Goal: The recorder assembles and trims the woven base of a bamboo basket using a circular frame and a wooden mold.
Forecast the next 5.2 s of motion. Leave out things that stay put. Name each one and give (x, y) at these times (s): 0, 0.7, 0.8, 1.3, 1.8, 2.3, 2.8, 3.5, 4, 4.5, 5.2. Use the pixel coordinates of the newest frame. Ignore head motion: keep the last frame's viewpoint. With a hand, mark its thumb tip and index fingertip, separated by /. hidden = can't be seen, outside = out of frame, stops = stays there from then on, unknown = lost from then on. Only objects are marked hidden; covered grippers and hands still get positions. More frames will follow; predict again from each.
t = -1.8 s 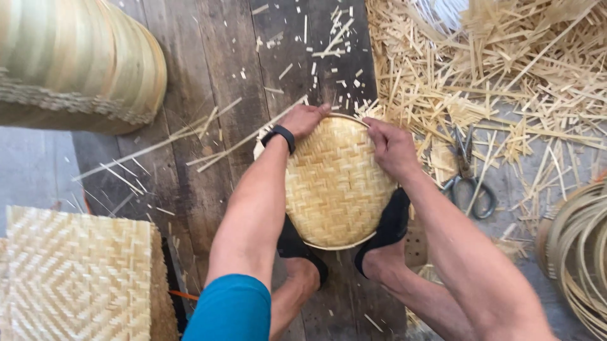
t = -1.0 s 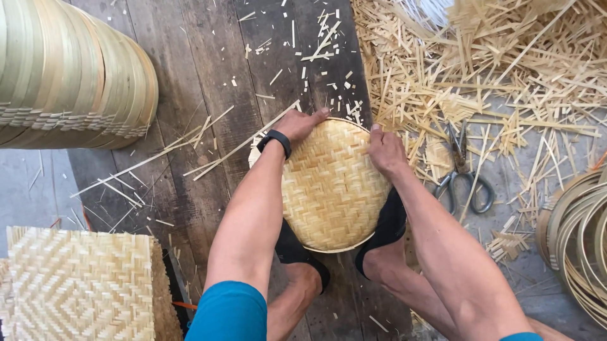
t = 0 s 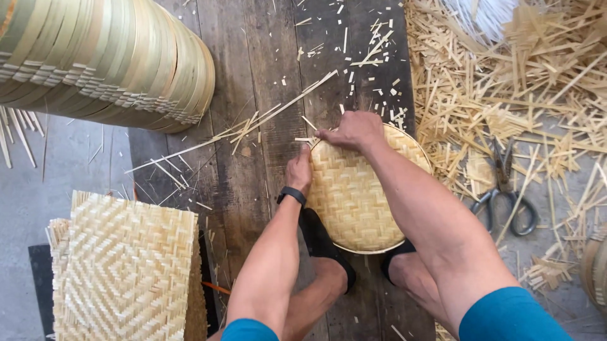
round woven bamboo basket tray: (358, 192) (360, 179) (354, 185) (356, 166) (371, 186) (362, 172) (359, 176) (362, 175) (361, 180) (350, 180) (348, 176)
round wooden mold: hidden hidden hidden hidden (370, 185) (363, 172) (362, 176) (363, 175) (362, 179) (352, 179) (350, 175)
large metal scissors: (504, 189) (504, 189) (504, 189) (504, 189) (488, 176) (472, 181) (448, 192) (429, 164) (437, 168) (431, 162) (426, 160)
left hand: (304, 147)/(310, 163) (291, 178)/(282, 177) (292, 177)/(291, 179) (260, 166)/(278, 167) (337, 161)/(300, 158) (400, 179)/(369, 145) (401, 183)/(371, 149) (397, 192)/(377, 150) (387, 204)/(385, 158) (368, 209)/(378, 167) (391, 194)/(362, 159)
right hand: (317, 136)/(346, 133) (479, 224)/(479, 213) (438, 211)/(441, 199) (472, 159)/(437, 153) (468, 187)/(477, 180) (462, 209)/(494, 194) (444, 207)/(466, 200) (430, 175)/(454, 166) (435, 173)/(451, 166) (439, 169)/(455, 165) (432, 170)/(446, 160)

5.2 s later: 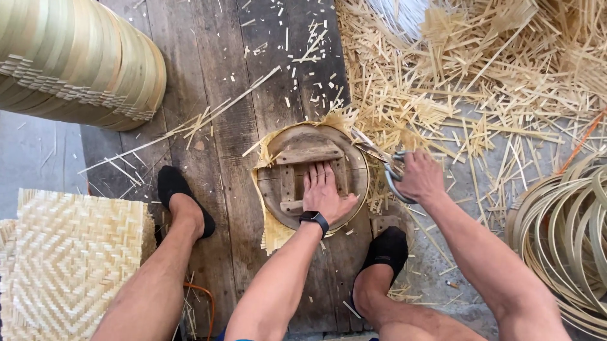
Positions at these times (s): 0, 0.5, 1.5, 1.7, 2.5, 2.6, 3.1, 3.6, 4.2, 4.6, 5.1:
large metal scissors: (387, 161) (386, 161) (377, 161) (371, 161) (383, 172) (371, 165) (367, 165) (371, 170) (382, 179) stops
bunch of woven bamboo offcuts: hidden hidden hidden hidden (354, 146) (357, 144) (363, 144) (363, 148) (369, 158) (368, 145) (376, 143)
left hand: (352, 196)/(325, 162) (346, 208)/(329, 168) (318, 233)/(330, 189) (312, 231)/(326, 191) (334, 209)/(321, 163) (335, 209)/(323, 163) (322, 219)/(333, 173) (350, 186)/(311, 163) (341, 208)/(320, 168) (337, 217)/(325, 171) (324, 226)/(332, 180)
right hand: (393, 171)/(406, 161) (385, 166)/(403, 158) (380, 170)/(398, 151) (388, 169)/(394, 156) (386, 171)/(399, 164) (375, 166)/(390, 153) (376, 159)/(391, 147) (378, 167)/(391, 145) (391, 171)/(398, 156) (391, 162)/(393, 149) (380, 168)/(396, 144)

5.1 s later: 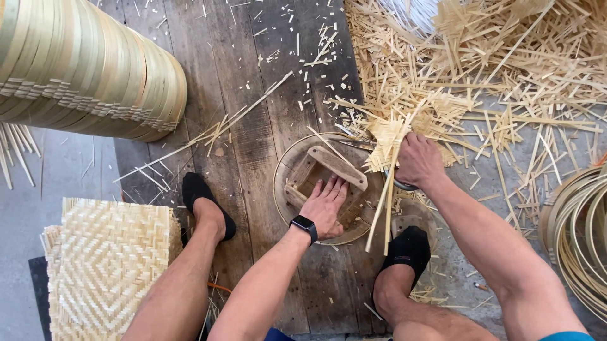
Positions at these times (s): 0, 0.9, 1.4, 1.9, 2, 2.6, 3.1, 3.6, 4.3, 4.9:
round woven bamboo basket tray: (328, 189) (325, 190) (333, 191) (333, 196) (333, 199) (338, 198) (336, 196) (337, 187) (341, 183) (357, 162)
round wooden mold: (326, 188) (324, 189) (336, 195) (336, 195) (336, 195) (336, 195) (336, 195) (333, 187) (339, 182) (389, 189)
large metal scissors: (396, 177) (403, 160) (468, 191) (526, 131) (505, 157) (480, 188) stops
bunch of woven bamboo offcuts: (389, 140) (391, 133) (432, 130) (576, 43) outside hidden hidden hidden hidden hidden
left hand: (338, 227)/(343, 181) (327, 229)/(343, 190) (336, 180)/(339, 175) (337, 147)/(337, 137) (334, 143)/(333, 138) (360, 144)/(354, 143) (331, 139)/(322, 139) (285, 170)/(283, 172) (314, 224)/(311, 222) (331, 204)/(319, 170)
right hand: (394, 165)/(408, 139) (418, 153)/(421, 148) (450, 193)/(459, 191) (497, 157)/(498, 157) (493, 171)/(499, 178) (387, 194)/(392, 191) (389, 200)/(396, 197) (391, 198)/(395, 184) (390, 204)/(399, 195) (444, 179)/(404, 157)

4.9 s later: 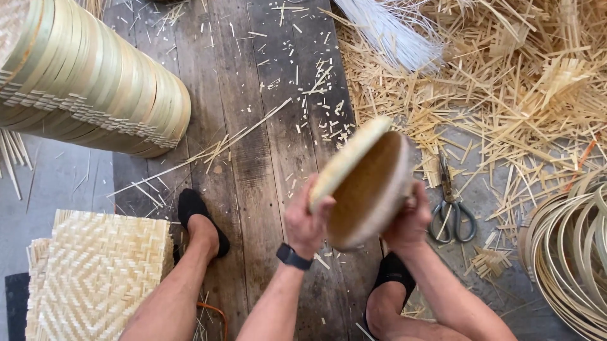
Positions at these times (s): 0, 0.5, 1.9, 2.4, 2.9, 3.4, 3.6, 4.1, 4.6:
round woven bamboo basket tray: (348, 169) (276, 162) outside outside outside outside outside stops
round wooden mold: (375, 194) (352, 201) (330, 204) (327, 202) (335, 201) (336, 200) (326, 207) stops
square woven bamboo mat: (102, 278) (102, 278) (102, 278) (102, 278) (102, 278) (102, 278) (102, 278) (52, 292) (314, 185)
left hand: (323, 205)/(312, 177) (202, 155)/(222, 156) outside (19, 105)/outside (11, 86)/(1, 72) (19, 98)/outside (126, 199)/(66, 177) (84, 301)/(85, 296) (224, 187)/(229, 187)
right hand: (420, 188)/(386, 172) (391, 196)/(370, 198) (378, 250)/(377, 243) (380, 246)/(380, 238) (382, 243)/(382, 232) (383, 246)/(385, 237) (390, 235)/(392, 226) (364, 251)/(361, 253) (383, 217)/(380, 191)

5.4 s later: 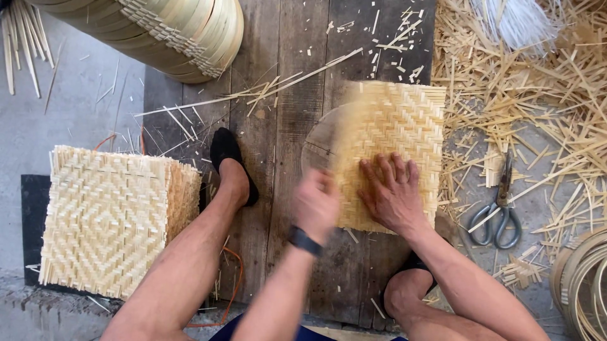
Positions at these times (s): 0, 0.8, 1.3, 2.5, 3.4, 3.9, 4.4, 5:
square woven bamboo mat: (387, 153) (368, 163) (365, 168) (387, 185) stops
thin bamboo hoop: hidden hidden outside (551, 76) (435, 150) (386, 127) (380, 134) (364, 166)
left hand: (333, 183)/(329, 183) (311, 171)/(303, 163) (315, 171)/(303, 161) (397, 149)/(427, 146) (308, 127)/(331, 136) (286, 133)/(299, 147) (288, 137)/(299, 144) (304, 170)/(300, 159)
right hand: (365, 193)/(370, 167) (431, 194)/(445, 169) outside (570, 231)/(547, 209) (573, 131)/(555, 109) (497, 144)/(496, 118) (477, 160)/(476, 132) (426, 171)/(430, 161)

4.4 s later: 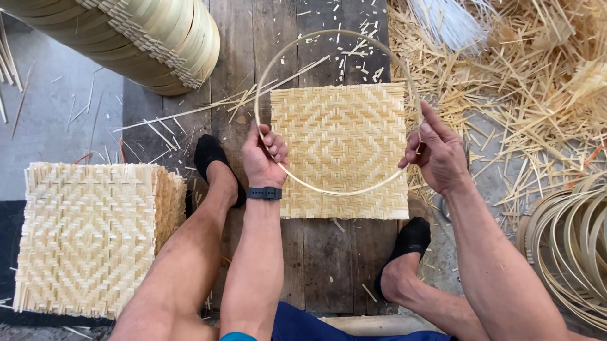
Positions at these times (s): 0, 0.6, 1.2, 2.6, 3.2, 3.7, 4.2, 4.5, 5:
square woven bamboo mat: (340, 152) (340, 152) (340, 152) (348, 127) (342, 128) (337, 134) (335, 138) (333, 141) (336, 148)
thin bamboo hoop: (339, 112) (328, 147) (332, 143) (348, 137) (342, 133) (338, 138) (335, 141) (334, 143) (340, 147)
left hand: (251, 123)/(263, 129) (271, 157)/(266, 147) (276, 153)/(270, 144) (344, 86)/(341, 79) (341, 78)/(332, 87) (337, 78)/(329, 94) (342, 83)/(327, 103) (341, 82)/(330, 96) (284, 106)/(281, 109)
right hand: (424, 126)/(421, 102) (383, 145)/(387, 136) (386, 145)/(390, 141) (315, 195)/(320, 160) (350, 85)/(349, 83) (368, 93)/(364, 93) (371, 98)/(371, 117) (375, 99)/(369, 120) (298, 95)/(322, 107)

